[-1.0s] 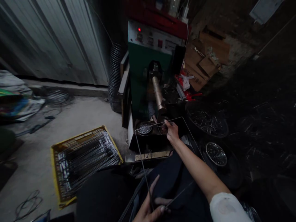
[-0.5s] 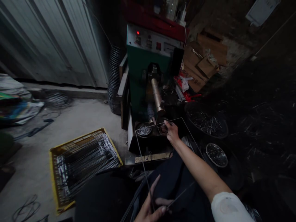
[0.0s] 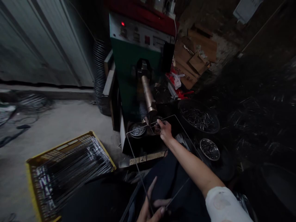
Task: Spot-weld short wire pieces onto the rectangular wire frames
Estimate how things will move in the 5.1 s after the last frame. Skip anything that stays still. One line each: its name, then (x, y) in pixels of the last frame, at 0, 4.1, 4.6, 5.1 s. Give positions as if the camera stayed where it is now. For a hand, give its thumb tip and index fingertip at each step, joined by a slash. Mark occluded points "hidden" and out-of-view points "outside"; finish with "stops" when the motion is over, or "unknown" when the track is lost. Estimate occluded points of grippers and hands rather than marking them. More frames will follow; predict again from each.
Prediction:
rectangular wire frame: (161, 157) (152, 165) (152, 155) (154, 150)
U-shaped wire piece: (153, 126) (142, 138) (148, 132) (150, 128)
left hand: (163, 208)/(154, 178) outside/(115, 202) (137, 217)/(122, 188) (137, 203)/(125, 179)
right hand: (158, 119)/(160, 122) (215, 166)/(212, 163) (172, 193)/(159, 175) (172, 185)/(161, 170)

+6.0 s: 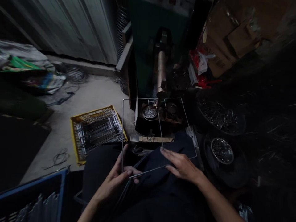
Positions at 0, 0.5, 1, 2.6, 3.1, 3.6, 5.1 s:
rectangular wire frame: (157, 133) (155, 127) (152, 90) hidden hidden (158, 148) (142, 125)
U-shaped wire piece: (157, 108) (157, 105) (151, 72) hidden hidden hidden hidden
straight wire rod: (160, 128) (160, 125) (154, 92) hidden hidden hidden hidden
left hand: (132, 168)/(125, 148) (133, 162)/(126, 142) (133, 113)/(127, 100) unknown
right hand: (168, 167)/(161, 150) (166, 160)/(160, 145) (162, 113)/(161, 104) (206, 157)/(204, 160) (224, 150)/(223, 149) (216, 139)/(218, 140) (156, 113)/(158, 116)

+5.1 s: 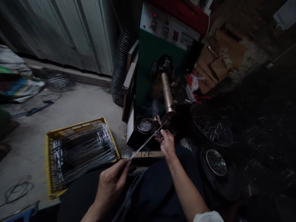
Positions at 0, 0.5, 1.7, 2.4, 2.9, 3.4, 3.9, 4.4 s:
rectangular wire frame: (148, 142) (147, 142) hidden hidden (155, 140) (162, 128) (163, 126) (164, 123)
right hand: (161, 129)/(162, 131) (161, 127)/(162, 129) (215, 161)/(214, 160) (228, 161)/(229, 161) (176, 143)/(176, 144) (159, 136)/(159, 139) (160, 131)/(161, 134) (161, 128)/(161, 128)

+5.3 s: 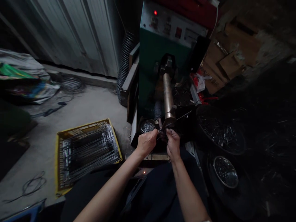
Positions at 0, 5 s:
left hand: (155, 134)/(155, 136) outside/(131, 199)
right hand: (166, 129)/(165, 132) (205, 194)/(208, 193)

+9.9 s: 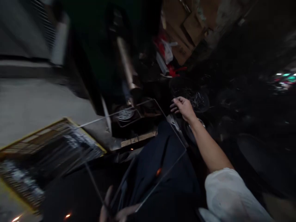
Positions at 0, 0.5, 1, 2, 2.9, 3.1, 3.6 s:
rectangular wire frame: hidden hidden (139, 151) (143, 134) (142, 130) (133, 112) (123, 87)
U-shaped wire piece: hidden hidden (134, 122) (135, 109) (133, 105) (126, 89) (114, 66)
straight wire rod: hidden hidden hidden (143, 129) (143, 125) (138, 113) (125, 87)
right hand: (172, 102)/(172, 103) (193, 132)/(197, 134) (200, 135)/(202, 135) (162, 164)/(150, 153) (160, 159)/(150, 148) (151, 141)/(144, 130) (140, 109)/(139, 100)

